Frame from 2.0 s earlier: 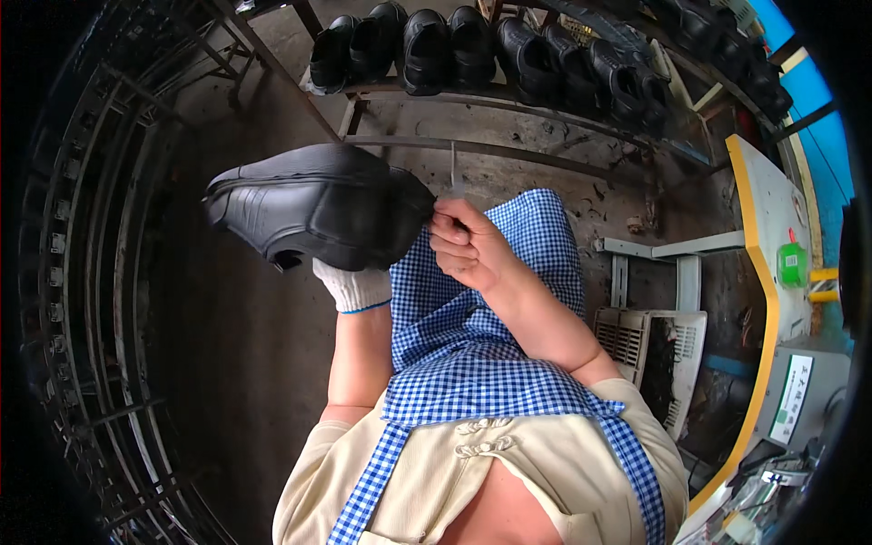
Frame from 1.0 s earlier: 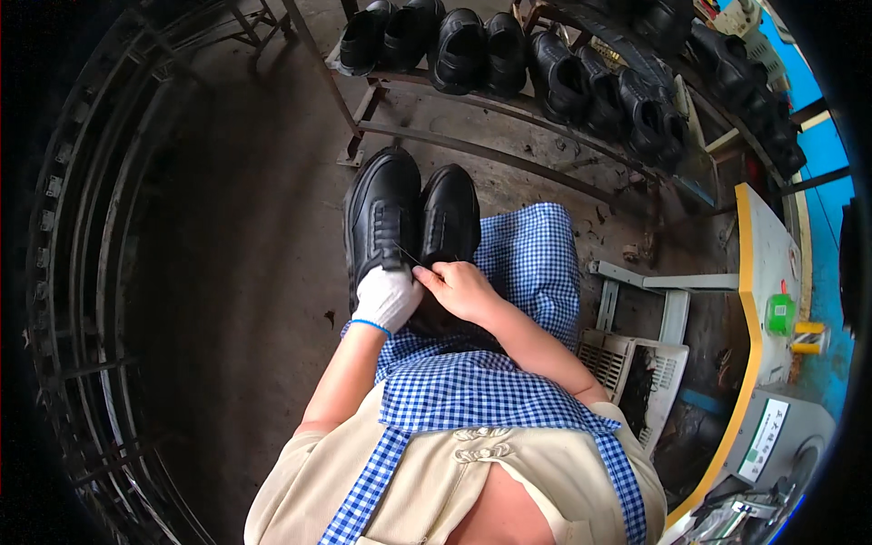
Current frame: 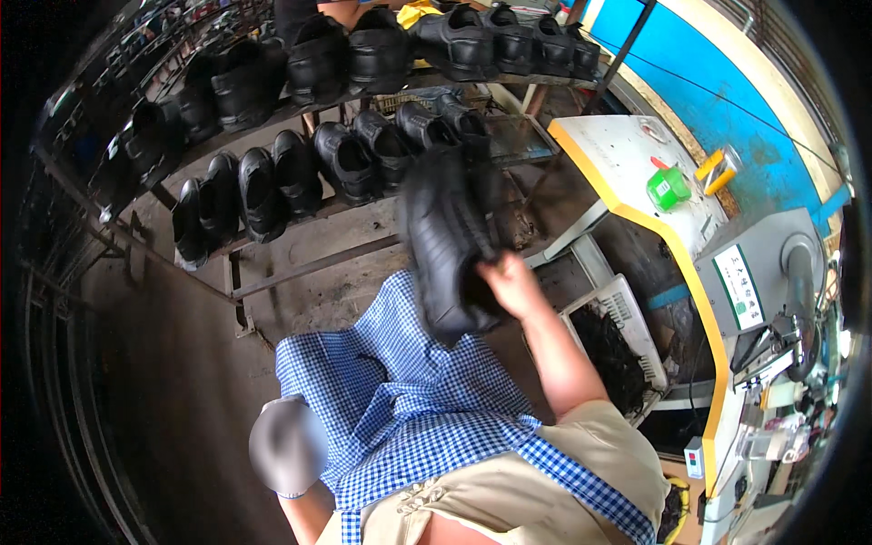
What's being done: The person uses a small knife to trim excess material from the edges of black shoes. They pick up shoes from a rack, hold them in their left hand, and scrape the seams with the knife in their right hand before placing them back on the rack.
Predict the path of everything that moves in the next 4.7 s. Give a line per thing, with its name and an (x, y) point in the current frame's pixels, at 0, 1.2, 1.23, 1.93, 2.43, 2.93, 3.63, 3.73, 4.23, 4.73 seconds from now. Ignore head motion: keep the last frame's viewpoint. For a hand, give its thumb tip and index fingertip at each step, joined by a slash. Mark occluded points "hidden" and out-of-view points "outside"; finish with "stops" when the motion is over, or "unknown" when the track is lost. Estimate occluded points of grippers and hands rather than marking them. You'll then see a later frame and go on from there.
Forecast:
small yellow-handled knife: hidden (536, 129) (537, 129) (401, 280) (392, 290) (386, 289) (341, 263) (335, 276) (338, 347) (348, 337)
pair of black shoes: (452, 245) (521, 140) stops
pair of black shoes: (136, 157) (136, 157) (136, 157) (136, 157) (139, 152) (131, 169) (239, 316) (260, 317) (282, 317) (290, 318)
left hand: (294, 415)/(299, 406) (327, 370)/(328, 362) (325, 368)/(327, 361) (89, 177)/(87, 168) (138, 128)/(110, 151) (124, 162)/(118, 154) (224, 372)/(219, 359) (243, 374)/(236, 360) (258, 378)/(248, 364) (270, 386)/(259, 363)
right hand: (476, 268)/(475, 261) (529, 127)/(538, 127) (528, 133)/(536, 134) (395, 285)/(396, 283) (386, 294)/(391, 289) (381, 290)/(385, 287) (322, 286)/(307, 270) (318, 295)/(293, 280) (357, 317)/(338, 315) (360, 318)/(349, 302)

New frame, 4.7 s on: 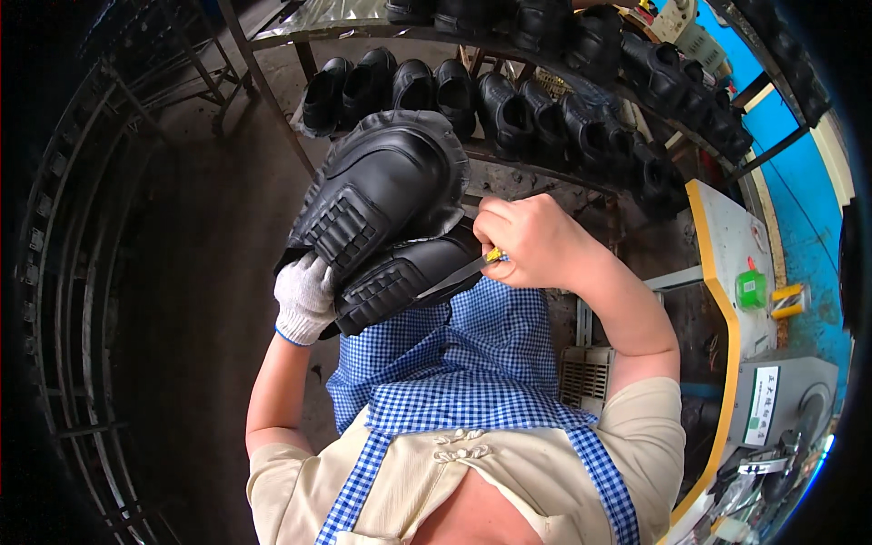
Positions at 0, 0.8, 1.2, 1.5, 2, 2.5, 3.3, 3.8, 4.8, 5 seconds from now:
small yellow-handled knife: (470, 270) (467, 273) (399, 243) (403, 245) (397, 255) (425, 289) (487, 251) (472, 256) (492, 249) (494, 247)
pair of black shoes: (391, 229) (300, 226) (358, 214) (366, 214) (369, 212) (357, 222) (289, 74) (320, 2) (329, 1) (329, 1)
pair of black shoes: (443, 12) (443, 12) (443, 12) (443, 12) (443, 12) (443, 12) (443, 12) (443, 12) (438, 13) (432, 29)
left hand: (338, 282)/(341, 255) (286, 208)/(307, 192) (355, 212)/(379, 210) (369, 215)/(394, 213) (381, 220)/(400, 212) (364, 220)/(379, 208) (269, 102)/(264, 98) (296, 3)/(287, 1) (399, 14)/(398, 8) (403, 53)/(378, 45)
right hand: (489, 258)/(492, 238) (433, 275)/(428, 250) (400, 230)/(375, 207) (416, 222)/(394, 202) (426, 214)/(432, 214) (434, 253)/(434, 245) (473, 256)/(476, 253) (463, 259)/(468, 253) (479, 242)/(481, 249) (505, 231)/(501, 245)

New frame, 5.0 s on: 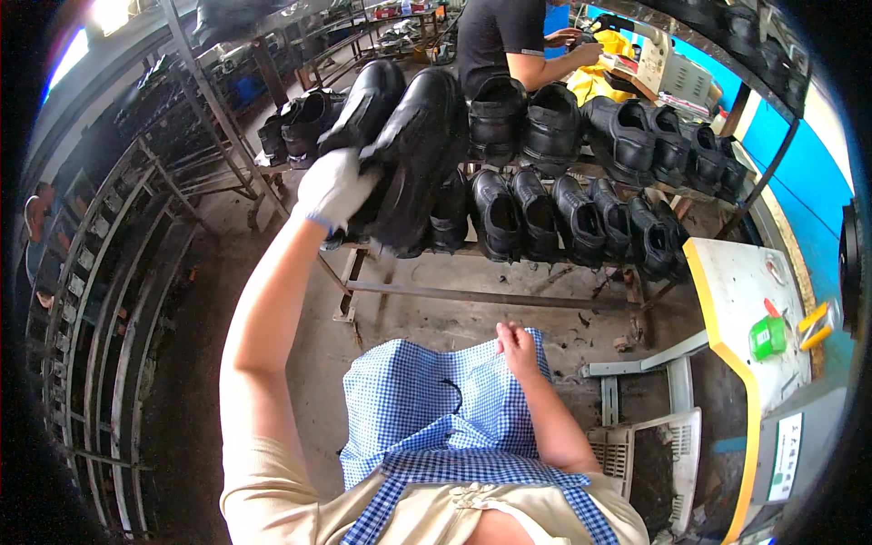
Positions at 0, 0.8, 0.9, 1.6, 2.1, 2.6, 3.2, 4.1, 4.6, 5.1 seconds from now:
small yellow-handled knife: (487, 343) (452, 347) (450, 362) (452, 386) (479, 380) (458, 389) (451, 378) (441, 360) (434, 397) (428, 428)
pair of black shoes: (398, 147) (382, 313) (383, 319) (394, 323) (393, 325) (397, 333) (394, 335) (414, 352) (402, 341) (378, 321)
left hand: (375, 176)/(356, 168) (331, 334)/(338, 317) (330, 337)/(338, 318) (349, 348)/(351, 326) (336, 344)/(342, 323) (348, 355)/(352, 334) (349, 357)/(351, 333) (355, 378)/(370, 357) (342, 359)/(354, 341) (370, 309)/(387, 299)
right hand: (498, 326)/(497, 339) (461, 347)/(444, 333) (470, 356)/(457, 345) (481, 366)/(481, 350) (475, 364)/(471, 352) (486, 368)/(484, 360) (497, 339)/(506, 331) (472, 341)/(471, 328) (507, 313)/(513, 310) (424, 394)/(408, 383)

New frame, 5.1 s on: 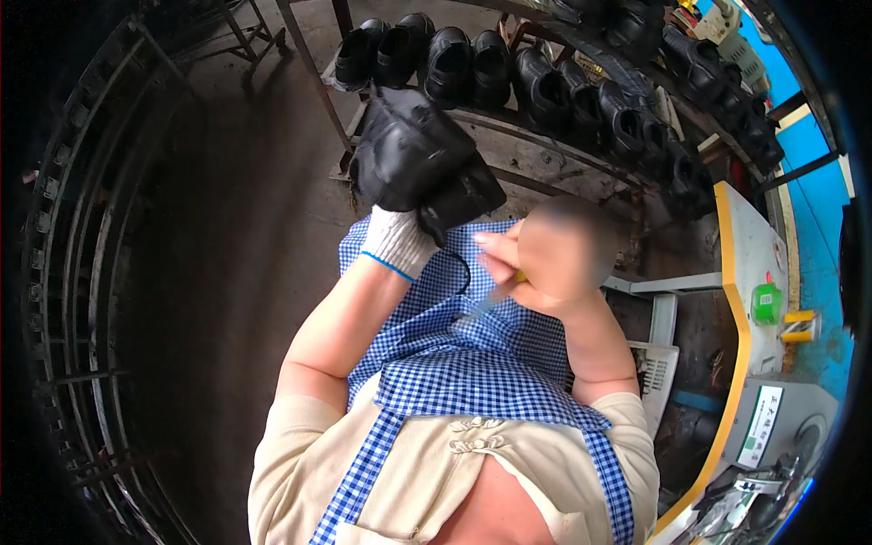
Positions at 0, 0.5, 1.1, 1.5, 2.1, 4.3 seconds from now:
small yellow-handled knife: (496, 296) (503, 182) (482, 238) (489, 238) hidden (708, 172)
pair of black shoes: (422, 163) (455, 179) (442, 171) (440, 174) (400, 183) outside
pair of black shoes: (609, 20) (609, 20) (609, 20) (609, 20) hidden (652, 19)
left hand: (421, 145)/(438, 139) (458, 167)/(476, 169) (447, 169)/(465, 175) (444, 173)/(463, 179) (400, 201)/(405, 175) (626, 11)/(626, 20)
right hand: (489, 253)/(485, 232) (512, 178)/(502, 139) (517, 219)/(511, 209) (507, 214)/(511, 209) (547, 184)/(558, 183) (687, 147)/(702, 135)

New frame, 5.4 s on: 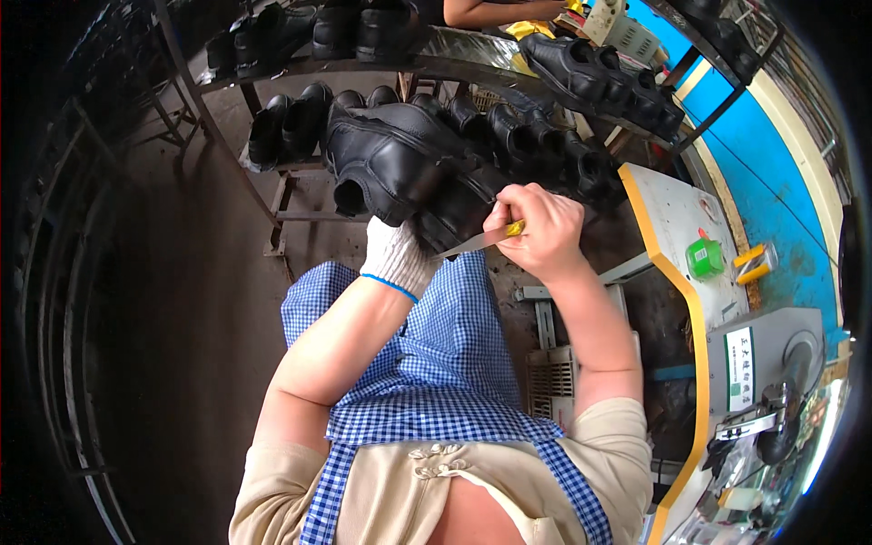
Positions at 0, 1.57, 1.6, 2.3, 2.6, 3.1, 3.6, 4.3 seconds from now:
small yellow-handled knife: (486, 238) hidden hidden (423, 285) (417, 292) (440, 280) (432, 229) (406, 264)
pair of black shoes: (416, 170) (284, 213) (289, 219) (335, 271) (340, 274) (347, 279) (354, 276) (363, 287)
left hand: (409, 170)/(435, 165) (278, 270)/(262, 243) (270, 269)/(263, 245) (293, 315)/(301, 282) (290, 317)/(305, 284) (304, 313)/(313, 288) (300, 319)/(315, 296) (317, 314)/(335, 289)
right hand: (498, 204)/(502, 200) (492, 245)/(492, 237) (489, 238)/(489, 231) (447, 261)/(440, 252) (444, 267)/(445, 256) (450, 269)/(453, 258) (420, 226)/(411, 209) (423, 245)/(425, 227)

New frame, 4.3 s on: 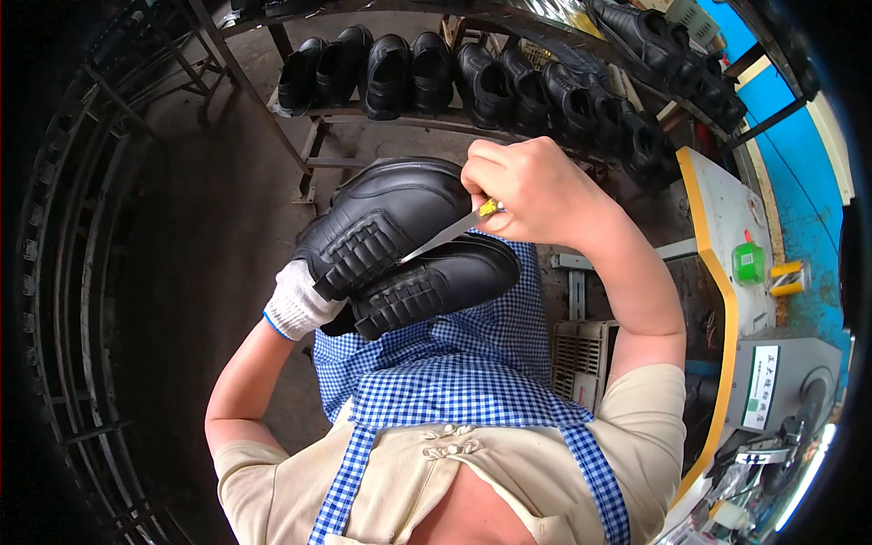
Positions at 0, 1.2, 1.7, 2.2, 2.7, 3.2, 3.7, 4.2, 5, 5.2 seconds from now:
small yellow-handled knife: (459, 228) (557, 262) (513, 271) (510, 268) (517, 271) (656, 223) (663, 243) (673, 273) (563, 260) (585, 251)
pair of black shoes: (406, 248) (576, 8) outside stops
pair of black shoes: (651, 48) (651, 48) (651, 48) (647, 55) (628, 45) (684, 104) (579, 182) (485, 223) (473, 249) (472, 250)
left hand: (351, 273)/(372, 246) (540, 10)/(525, 6) outside (678, 49)/(649, 17) (636, 31)/(618, 14) (674, 102)/(634, 94) (530, 226)/(533, 188) (418, 223)/(440, 205) (415, 250)/(429, 222) (411, 251)/(428, 227)
right hand: (480, 207)/(485, 188) (542, 257)/(545, 257) (505, 262)/(510, 262) (501, 259)/(508, 256) (508, 263)/(515, 259) (636, 227)/(630, 213) (572, 255)/(581, 226) (627, 241)/(629, 229) (581, 247)/(599, 230) (592, 236)/(607, 227)

